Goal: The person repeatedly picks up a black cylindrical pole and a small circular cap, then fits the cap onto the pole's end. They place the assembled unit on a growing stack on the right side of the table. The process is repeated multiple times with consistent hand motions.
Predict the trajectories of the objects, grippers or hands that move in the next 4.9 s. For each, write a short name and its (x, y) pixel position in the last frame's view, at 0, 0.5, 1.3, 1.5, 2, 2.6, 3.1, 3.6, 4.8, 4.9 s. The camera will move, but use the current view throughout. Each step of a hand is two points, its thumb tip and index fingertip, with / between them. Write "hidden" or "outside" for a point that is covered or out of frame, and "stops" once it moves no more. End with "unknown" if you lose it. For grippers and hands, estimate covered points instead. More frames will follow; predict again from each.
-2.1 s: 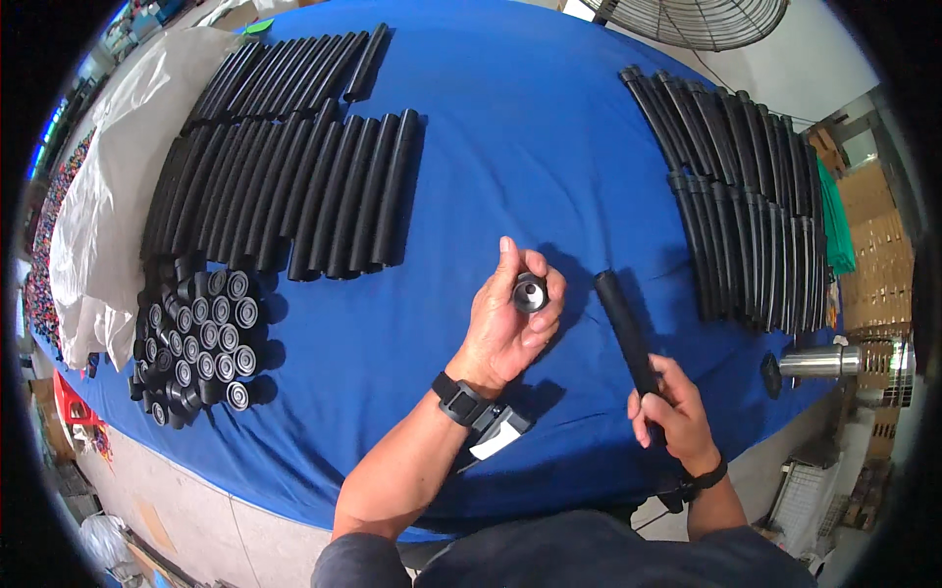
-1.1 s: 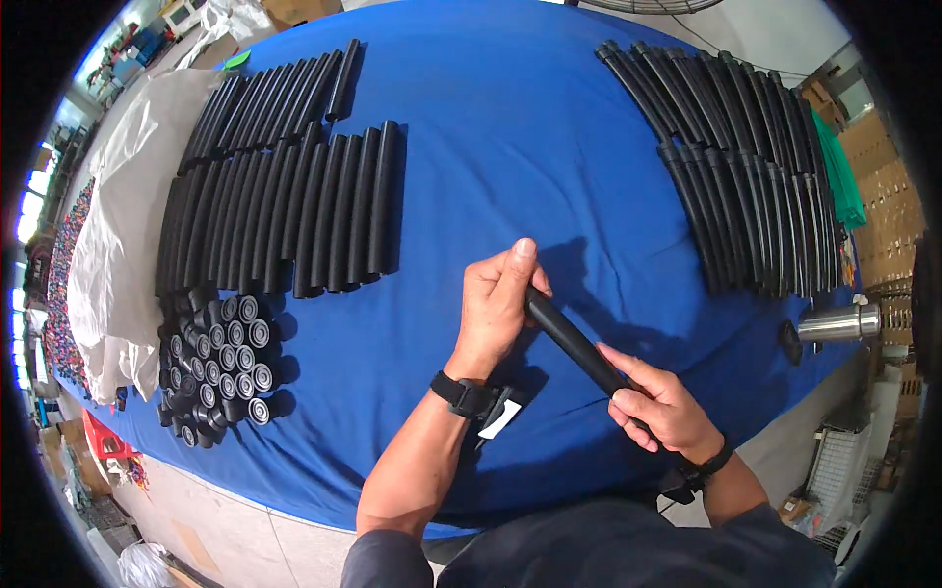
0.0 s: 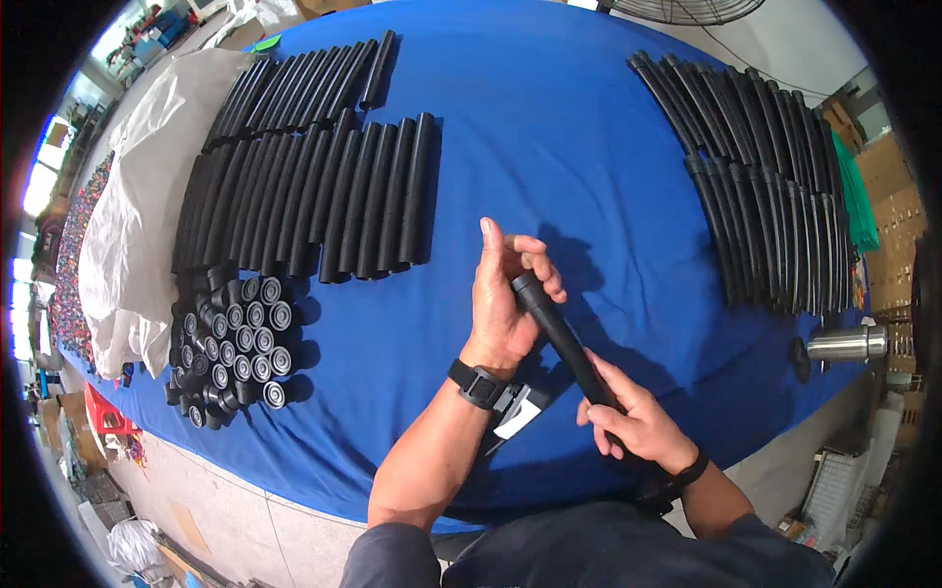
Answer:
black cylindrical pole: (574, 360) (571, 356) (576, 353) (575, 351) (583, 348) (561, 345) (566, 349) (563, 354) (557, 366) (562, 351)
small black circular cap: (525, 288) (516, 284) (523, 280) (521, 277) (528, 267) (514, 284) (508, 278) (504, 282) (501, 282) (508, 277)
left hand: (477, 220)/(535, 247) (477, 223)/(525, 259) (495, 222)/(535, 256) (493, 221)/(534, 252) (511, 216)/(538, 234) (499, 222)/(521, 244) (488, 222)/(511, 243) (486, 224)/(508, 243) (488, 228)/(505, 248) (489, 224)/(510, 241)
right hand: (591, 412)/(586, 353) (587, 407)/(592, 343) (594, 405)/(585, 364) (595, 404)/(588, 363) (603, 402)/(593, 358) (588, 411)/(569, 382) (582, 404)/(583, 356) (584, 423)/(563, 391) (573, 427)/(556, 413) (571, 418)/(564, 400)

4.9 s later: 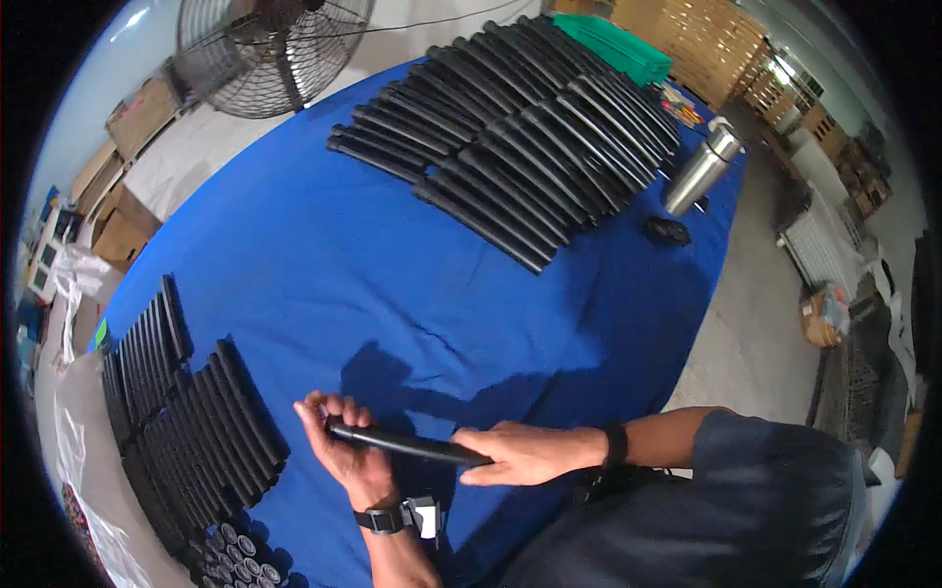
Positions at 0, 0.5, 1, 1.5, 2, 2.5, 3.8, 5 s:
black cylindrical pole: (417, 447) (434, 463) (428, 458) (416, 453) (438, 462) (439, 422) (531, 166) hidden
small black circular cap: (337, 428) (338, 435) (339, 429) (339, 432) (338, 435) (357, 401) (490, 135) hidden
black cylindrical pole: (252, 401) (252, 401) (252, 401) (252, 401) (252, 401) (252, 401) (252, 401) (271, 376)
left hand: (296, 403)/(316, 404) (299, 410)/(317, 410) (303, 402)/(317, 401) (302, 404)/(319, 404) (298, 411)/(316, 412) (301, 402)/(329, 375) (333, 389)/(353, 368) (304, 417)/(277, 392)
right hand: (466, 486)/(460, 471) (465, 476)/(443, 476) (458, 481)/(443, 481) (461, 481)/(450, 467) (464, 460)/(455, 492) (478, 445)/(475, 423) (541, 205)/(547, 173) (401, 303)/(376, 317)

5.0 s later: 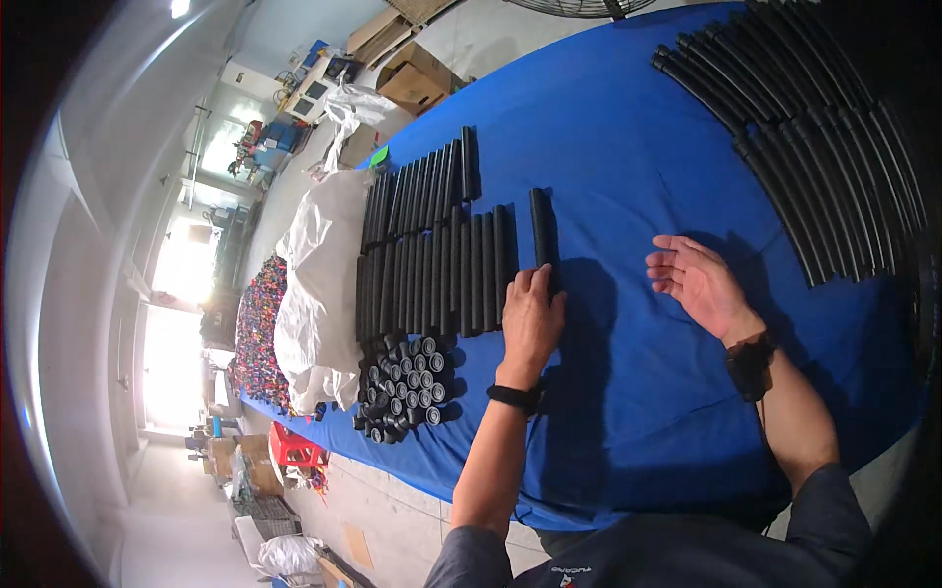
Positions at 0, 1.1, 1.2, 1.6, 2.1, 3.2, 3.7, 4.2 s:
black cylindrical pole: (543, 247) (659, 289) (659, 289) (659, 289) (648, 293) (670, 357) (661, 361) (662, 343)
small black circular cap: (437, 392) (435, 395) (435, 395) (471, 386) (582, 303) (623, 367) (617, 364) (620, 359)
left hand: (555, 293)/(543, 262) (450, 404)/(439, 384) (450, 403)/(440, 383) (492, 389)/(482, 361) (578, 266)/(589, 274) (653, 372)/(687, 322) (649, 367)/(681, 323) (652, 342)/(678, 298)
right hand: (685, 243)/(660, 243) (655, 288)/(639, 276) (655, 288)/(639, 276) (656, 286)/(640, 274) (653, 296)/(636, 281) (724, 379)/(725, 328) (716, 392)/(715, 321) (712, 368)/(711, 340)

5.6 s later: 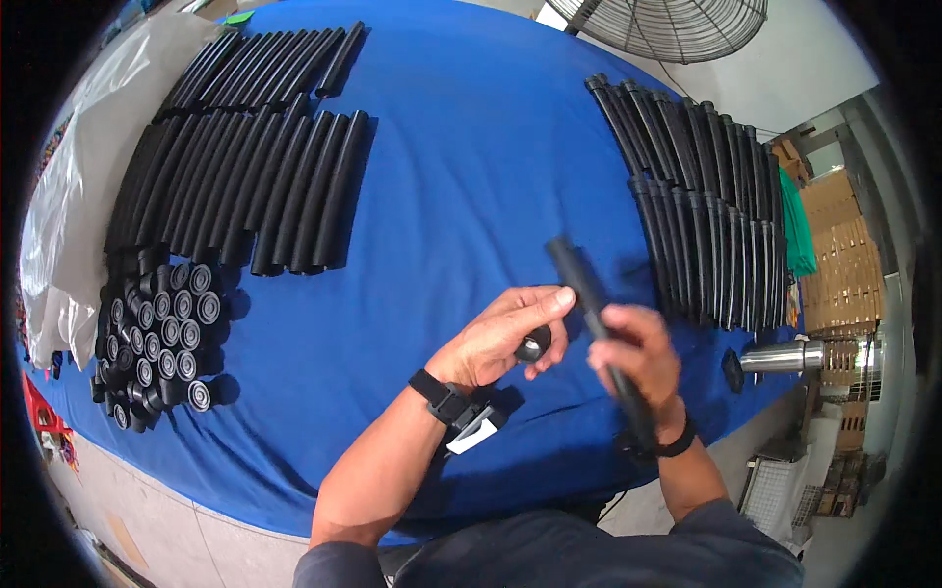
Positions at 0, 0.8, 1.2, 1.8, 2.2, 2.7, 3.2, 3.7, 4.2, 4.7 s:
black cylindrical pole: (605, 338) (594, 348) (592, 313) (595, 339) (517, 350) (512, 348) (520, 328) (504, 358) (516, 376) (498, 366)
small black circular cap: (533, 344) (531, 360) (519, 284) (486, 270) (464, 260) (465, 267) (467, 263) (452, 284) (444, 285) (442, 281)
left hand: (562, 285)/(585, 313) (573, 373)/(604, 332) (505, 255)/(523, 240) (441, 225)/(494, 244) (420, 216)/(475, 239) (437, 219)/(468, 248) (439, 214)/(476, 241) (430, 224)/(453, 258) (419, 224)/(452, 251) (428, 226)/(449, 252)
right hand: (593, 360)/(595, 348) (590, 367)/(597, 339) (596, 357)/(598, 337) (599, 372)/(585, 351) (542, 373)/(512, 358) (529, 376)/(513, 338) (540, 379)/(546, 333) (522, 422)/(510, 366) (545, 417)/(499, 395) (520, 425)/(499, 375)

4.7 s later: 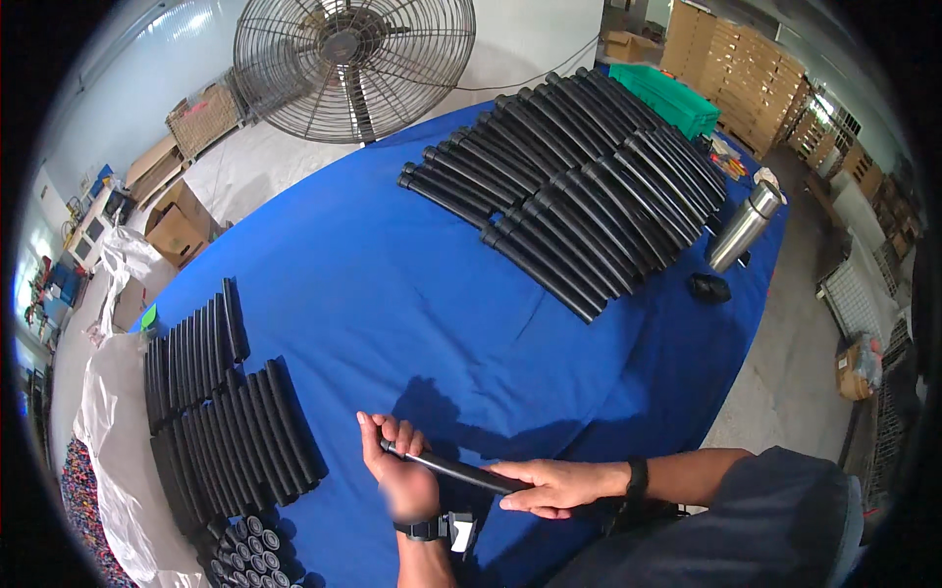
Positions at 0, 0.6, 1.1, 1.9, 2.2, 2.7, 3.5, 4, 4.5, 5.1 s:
black cylindrical pole: (464, 473) (473, 475) (471, 472) (487, 475) (478, 467) (483, 460) (478, 458) (493, 469) (478, 465) (501, 385)
small black circular cap: (387, 444) (384, 444) (391, 436) (402, 439) (391, 427) (395, 424) (405, 433) (406, 436) (401, 440) (428, 362)
left hand: (352, 416)/(376, 423) (351, 418)/(370, 421) (360, 412)/(376, 413) (377, 414)/(386, 411) (403, 404)/(403, 410) (406, 404)/(410, 409) (400, 406)/(404, 413) (401, 410)/(406, 418) (395, 416)/(399, 424) (401, 412)/(413, 381)
right hand: (505, 505)/(478, 474) (509, 493)/(483, 494) (507, 500)/(475, 484) (514, 492)/(481, 500) (511, 479)/(501, 486) (522, 482)/(497, 483) (514, 496)/(503, 476) (518, 479)/(493, 485) (513, 486)/(500, 492) (536, 411)/(538, 386)

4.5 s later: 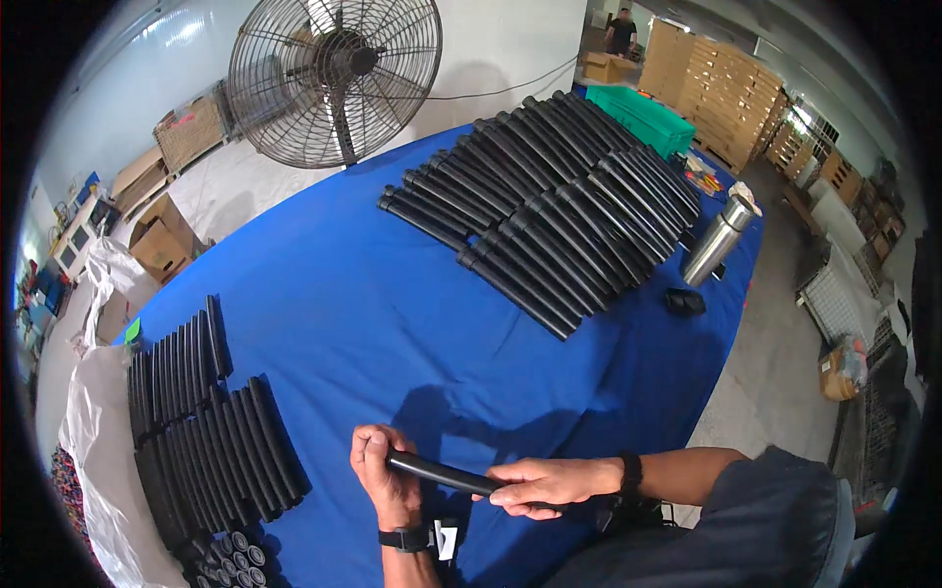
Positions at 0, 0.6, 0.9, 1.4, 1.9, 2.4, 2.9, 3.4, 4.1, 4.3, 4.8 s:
black cylindrical pole: (459, 479) (479, 401) (534, 269) (535, 264) (537, 263) hidden hidden hidden hidden hidden hidden
small black circular cap: (383, 456) (407, 380) (490, 234) (493, 234) (495, 233) hidden hidden hidden hidden hidden hidden
black cylindrical pole: (278, 437) (278, 437) (278, 437) (278, 437) (278, 437) (278, 437) (274, 431) (305, 415) (436, 415) (433, 415) (476, 442)
small black circular cap: outside outside outside outside outside outside outside outside (307, 553) (315, 533) (340, 473)
left hand: (377, 432)/(380, 440) (382, 428)/(393, 398) (397, 422)/(410, 404) (403, 423)/(413, 407) (409, 420)/(416, 404) (417, 414)/(424, 399) (314, 452)/(292, 432) (328, 455)/(301, 426) outside outside (298, 464)/(320, 449)
right hand: (494, 498)/(482, 505) (513, 425)/(515, 401) (546, 292)/(558, 279) (548, 284)/(555, 273) (549, 283)/(556, 267) (469, 344)/(449, 349) (465, 351)/(445, 357) (455, 364)/(431, 368) (436, 444)/(425, 445) (426, 433)/(430, 437) (480, 459)/(470, 450)

